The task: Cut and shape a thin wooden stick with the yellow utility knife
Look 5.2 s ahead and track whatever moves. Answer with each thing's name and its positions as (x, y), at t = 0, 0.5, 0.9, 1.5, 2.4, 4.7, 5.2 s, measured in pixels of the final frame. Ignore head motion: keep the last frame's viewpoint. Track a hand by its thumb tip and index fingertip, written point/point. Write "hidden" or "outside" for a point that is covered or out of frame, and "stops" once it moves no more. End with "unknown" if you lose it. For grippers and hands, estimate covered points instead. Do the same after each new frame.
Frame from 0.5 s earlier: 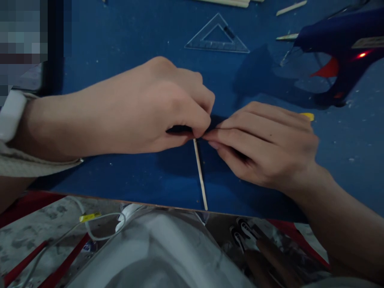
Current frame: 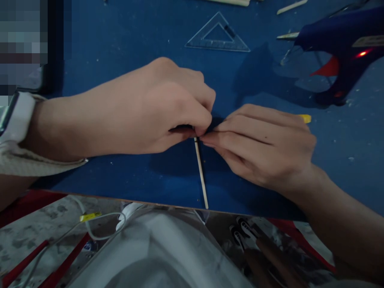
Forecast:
yellow utility knife: (305, 118) (217, 142) (220, 138) (233, 137) (223, 138) hidden hidden
left hand: (203, 118)/(187, 135) (207, 125)/(188, 137) (204, 125)/(188, 136) (202, 124)/(188, 134) (200, 125)/(190, 135) unknown
right hand: (207, 139)/(201, 139) (228, 138)/(221, 138) (225, 134)/(224, 139) (231, 132)/(227, 128) (229, 131)/(224, 134) (223, 132)/(221, 140) (221, 130)/(219, 141)

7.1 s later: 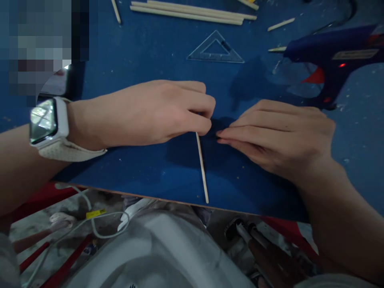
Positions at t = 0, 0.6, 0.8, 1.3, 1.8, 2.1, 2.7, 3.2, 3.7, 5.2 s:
left hand: (195, 121)/(191, 136) (199, 125)/(192, 137) (199, 124)/(192, 136) (200, 132)/(194, 136) (200, 131)/(194, 136) (198, 131)/(192, 136) (200, 130)/(194, 137) (201, 131)/(193, 136) (203, 130)/(194, 136) (207, 127)/(194, 137)
right hand: (221, 133)/(216, 136) (218, 133)/(215, 133) (219, 134)/(214, 136) (219, 135)/(214, 136) (220, 135)/(213, 136) (221, 135)/(213, 139) (222, 132)/(219, 139) (220, 133)/(217, 141) (222, 133)/(219, 139) (220, 133)/(223, 145)

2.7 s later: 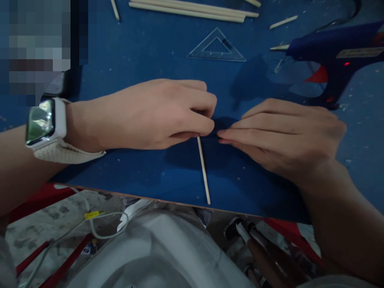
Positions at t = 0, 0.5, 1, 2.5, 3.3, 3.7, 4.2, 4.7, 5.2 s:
thin wooden stick: (203, 165) (203, 165) (203, 165) (207, 164) (214, 163) (209, 164) (210, 164) (211, 164) (207, 164)
yellow utility knife: hidden hidden hidden hidden (210, 137) (211, 140) (225, 135) (229, 132) (217, 137)
left hand: (200, 130)/(194, 136) (201, 131)/(193, 136) (203, 130)/(194, 135) (208, 127)/(195, 137) (209, 132)/(196, 140) (212, 131)/(193, 141) unknown
right hand: (223, 132)/(219, 139) (221, 133)/(217, 141) (222, 133)/(220, 139) (220, 132)/(224, 145) (221, 128)/(217, 139) (214, 132)/(213, 141) (230, 133)/(223, 132) (230, 129)/(224, 128) (225, 132)/(220, 132)

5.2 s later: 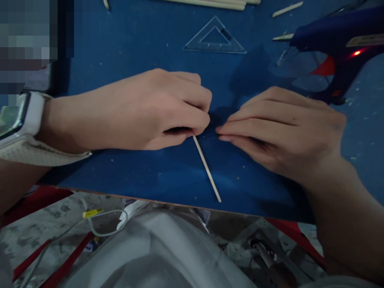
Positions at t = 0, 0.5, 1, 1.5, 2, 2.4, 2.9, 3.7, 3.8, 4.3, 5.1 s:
thin wooden stick: (205, 163) (205, 165) (202, 165) (201, 165) (201, 165) (202, 165) (201, 165) (197, 162) stops
yellow utility knife: (215, 135) (213, 135) (212, 136) (211, 136) (296, 109) (209, 136) (208, 138) (299, 106) (299, 106) (206, 136) (206, 136)
left hand: (201, 128)/(187, 136) (201, 131)/(189, 137) (205, 136)/(190, 139) (211, 125)/(189, 140) (208, 128)/(193, 139) (203, 126)/(188, 142) (202, 127)/(191, 140) (202, 122)/(186, 140) (202, 121)/(185, 139) (202, 122)/(184, 141) (200, 116)/(184, 138)
right hand: (223, 130)/(218, 130) (223, 128)/(215, 132) (223, 127)/(216, 131) (219, 130)/(214, 132) (211, 133)/(206, 139) (216, 133)/(216, 138) (219, 130)/(213, 134) (210, 128)/(203, 134) (213, 128)/(208, 134) (215, 129)/(206, 138) (214, 129)/(206, 134)

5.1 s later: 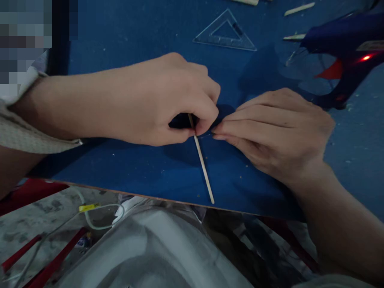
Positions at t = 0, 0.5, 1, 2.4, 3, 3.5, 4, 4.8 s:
yellow utility knife: (211, 134) (310, 98) (308, 99) (310, 99) (310, 96) (306, 100) (307, 99) (304, 103)
left hand: (209, 112)/(188, 135) (214, 110)/(194, 136) (217, 111)/(193, 134) (211, 119)/(189, 138) (219, 116)/(190, 137) (209, 119)/(192, 139) (213, 116)/(189, 137) (212, 116)/(192, 138)
right hand: (219, 127)/(212, 132) (217, 128)/(215, 133) (218, 129)/(215, 132) (217, 126)/(215, 132) (213, 123)/(216, 134) (211, 125)/(210, 132) (215, 124)/(213, 134) (209, 126)/(209, 136)

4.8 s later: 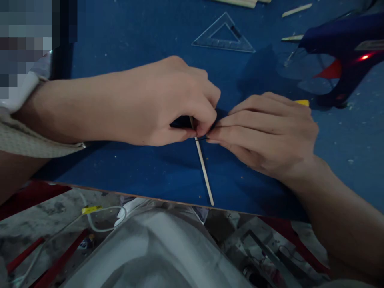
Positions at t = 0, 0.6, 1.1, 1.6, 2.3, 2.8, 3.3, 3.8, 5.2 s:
thin wooden stick: (202, 162) (202, 163) (203, 162) (202, 162) (209, 157) (207, 161) (209, 164) (210, 166) (207, 170)
yellow utility knife: (303, 103) (306, 101) (207, 136) (208, 135) (311, 110) (307, 115) (315, 110) (313, 108) (310, 110)
left hand: (212, 118)/(193, 139) (210, 123)/(191, 140) (202, 125)/(191, 139) (203, 124)/(190, 139) (205, 119)/(189, 137) (201, 120)/(187, 137) (209, 126)/(190, 138) (212, 125)/(190, 142) (203, 134)/(190, 145)
right hand: (209, 127)/(209, 137) (215, 129)/(212, 136) (215, 127)/(212, 138) (213, 129)/(212, 134) (215, 132)/(212, 138) (208, 138)/(209, 145) (218, 133)/(213, 139) (213, 136)/(218, 141) (213, 139)/(212, 140)

